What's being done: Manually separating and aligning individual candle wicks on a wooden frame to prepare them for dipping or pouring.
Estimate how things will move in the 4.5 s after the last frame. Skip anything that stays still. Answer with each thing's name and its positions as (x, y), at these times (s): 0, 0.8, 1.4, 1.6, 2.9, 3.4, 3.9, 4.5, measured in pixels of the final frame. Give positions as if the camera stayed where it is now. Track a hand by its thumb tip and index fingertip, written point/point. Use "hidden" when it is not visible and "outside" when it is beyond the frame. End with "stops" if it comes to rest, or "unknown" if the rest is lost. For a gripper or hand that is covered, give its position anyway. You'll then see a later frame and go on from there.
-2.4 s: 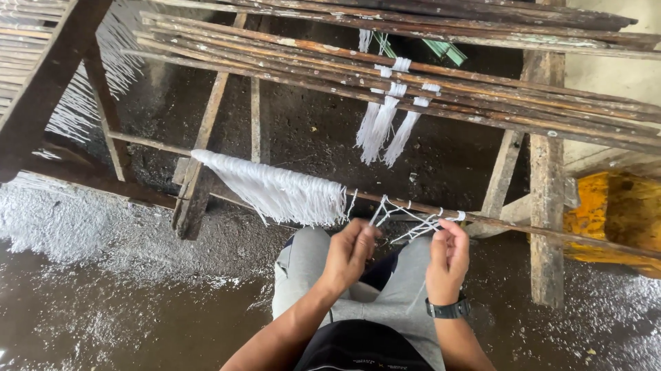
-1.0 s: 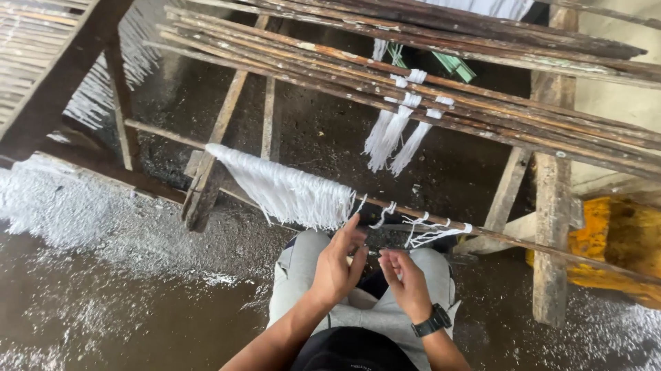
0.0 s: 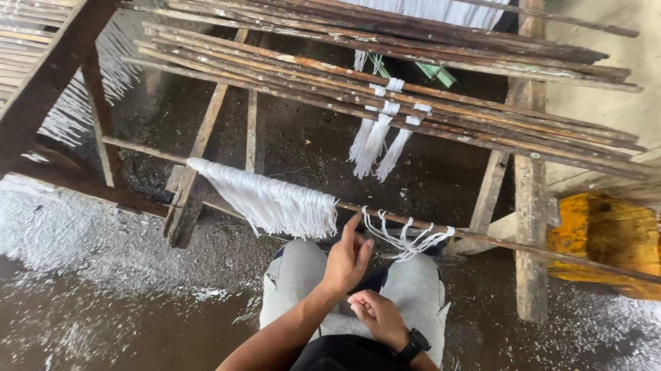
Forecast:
bunch of white wicks: hidden hidden (334, 216) (354, 224) (372, 241) (364, 235) (357, 228) (359, 218)
left hand: (370, 242)/(360, 214) (377, 259)/(377, 244) (317, 242)/(323, 229) (334, 235)/(344, 225) (342, 274)/(340, 247) (348, 236)/(354, 226) (357, 224)/(359, 218) (349, 219)/(350, 217)
right hand: (353, 304)/(350, 301) (363, 289)/(361, 288) (338, 214)/(345, 205) (366, 226)/(369, 224) (367, 234)/(359, 235) (369, 238)/(371, 231) (366, 227)/(370, 215) (365, 219)/(363, 214)

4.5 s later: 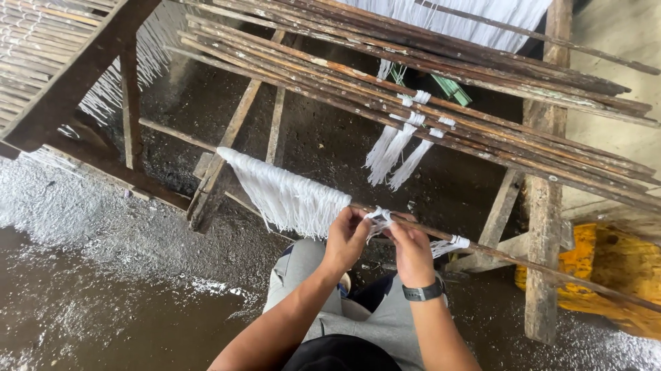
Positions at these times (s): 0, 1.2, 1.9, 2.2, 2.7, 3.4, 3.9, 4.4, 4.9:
bunch of white wicks: (379, 220) (397, 223) (397, 243) (399, 248) (403, 247) (404, 243) (403, 241) (401, 236) (402, 243)
left hand: (369, 221)/(369, 219) (374, 219)/(375, 221) (360, 256)/(351, 256) (341, 261)/(341, 250) (363, 282)/(366, 273) (391, 245)/(388, 243) (388, 245)/(384, 242) (374, 269)/(371, 262) (354, 260)/(353, 251)
right hand: (386, 221)/(384, 216) (390, 221)/(386, 221) (399, 243)/(396, 241) (400, 249)/(398, 248) (404, 252)/(401, 250) (401, 253)/(404, 245) (395, 251)/(400, 248) (391, 240)/(394, 238) (401, 244)/(403, 242)

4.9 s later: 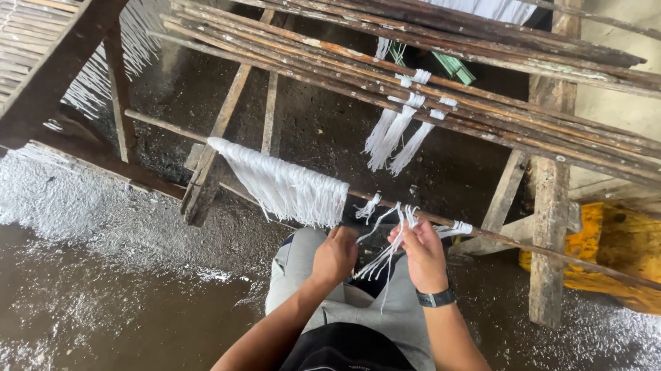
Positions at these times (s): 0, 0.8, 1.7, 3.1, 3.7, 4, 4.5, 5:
bunch of white wicks: (403, 230) (409, 227) (404, 234) (404, 234) (421, 227) (413, 231) stops
thin white wick strands: (379, 222) (389, 213) stops
left hand: (354, 248)/(353, 238) (384, 220)/(383, 223) (401, 242)/(398, 235) (367, 283)/(365, 278) (369, 226)/(373, 228) (362, 236)/(371, 245) (399, 273)/(394, 272) (397, 244)/(393, 240)
right hand: (402, 230)/(403, 228) (405, 233)/(407, 228) (403, 246)/(405, 244) (392, 244)/(385, 235) (418, 240)/(420, 231) (414, 242)/(414, 241) (404, 246)/(401, 247) (399, 250)/(402, 246)

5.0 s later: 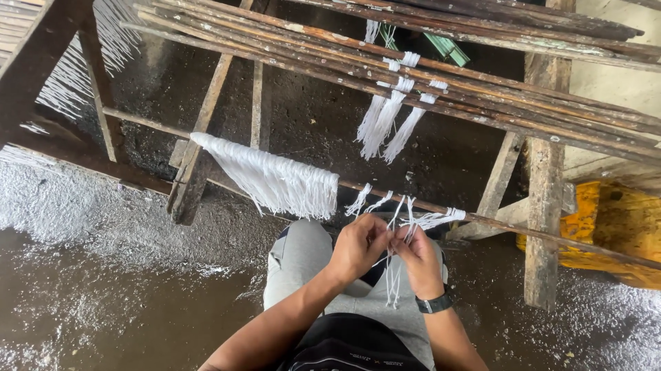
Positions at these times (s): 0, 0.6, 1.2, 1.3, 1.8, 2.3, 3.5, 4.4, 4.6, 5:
bunch of white wicks: (405, 222) (405, 218) (401, 221) (407, 220) (422, 218) (412, 218) (418, 216) (417, 215) (412, 208) (415, 208)
left hand: (390, 234)/(386, 231) (371, 218)/(376, 209) (389, 236)/(380, 235) (381, 231)/(383, 235) (357, 268)/(353, 256) (401, 233)/(399, 227) (403, 244)/(393, 246) (409, 245)/(401, 247) (398, 236)/(388, 243) (383, 230)/(383, 238)
right hand: (393, 240)/(396, 236) (402, 232)/(401, 230) (394, 236)/(391, 234) (401, 229)/(396, 230) (411, 235)/(409, 229) (397, 241)/(395, 236) (397, 253)/(396, 252) (391, 259)/(396, 258) (405, 256)/(403, 247) (424, 239)/(431, 227)

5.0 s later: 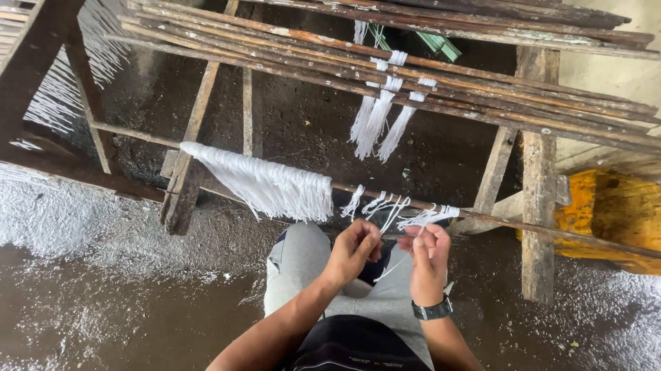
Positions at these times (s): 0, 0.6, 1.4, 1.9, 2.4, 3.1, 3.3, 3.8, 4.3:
bunch of white wicks: (393, 214) (393, 212) (407, 210) stops
thin white wick strands: (373, 203) (373, 203) (375, 205) (378, 211) (378, 211) (378, 210) (381, 213) (398, 219) (398, 218)
left hand: (377, 232)/(377, 239) (367, 234)/(367, 230) (375, 222)/(372, 207) (376, 228)/(370, 230) (370, 234)/(367, 234) (363, 230)/(362, 231) (362, 236)/(367, 233) (296, 223)/(314, 238) (394, 252)/(378, 251)
right hand: (418, 238)/(426, 226) (389, 221)/(394, 209) (382, 261)/(392, 252) (389, 234)/(384, 219) (382, 223)/(382, 220) (382, 224)/(378, 223) (379, 228)/(373, 221) (410, 221)/(403, 213) (399, 239)/(392, 229)

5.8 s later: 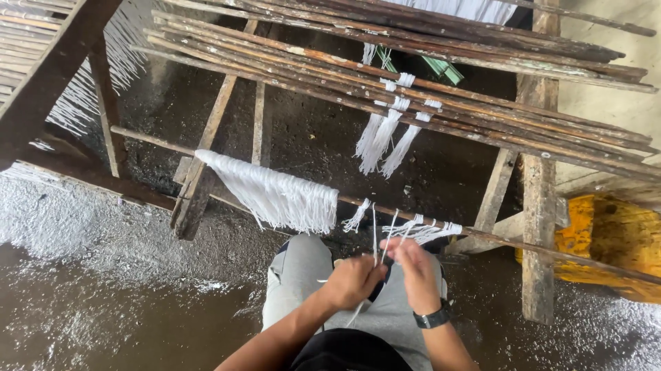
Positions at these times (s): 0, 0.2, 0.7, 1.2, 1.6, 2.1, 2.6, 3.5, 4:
thin white wick strands: (386, 237) (394, 229) (383, 220) stops
left hand: (384, 266)/(374, 278) (378, 284)/(370, 284) (403, 320)/(431, 321) (337, 303)/(369, 302) (304, 247)/(317, 251) (345, 273)/(347, 276) (289, 242)/(353, 235) (352, 289)/(370, 258) (403, 304)/(398, 303)
right hand: (397, 247)/(384, 244) (392, 249)/(392, 265) (365, 274)/(363, 266) (341, 300)/(345, 299) (381, 264)/(364, 262) (440, 261)/(393, 243) (457, 277)/(401, 240) (466, 277)/(402, 234) (462, 282)/(396, 239)

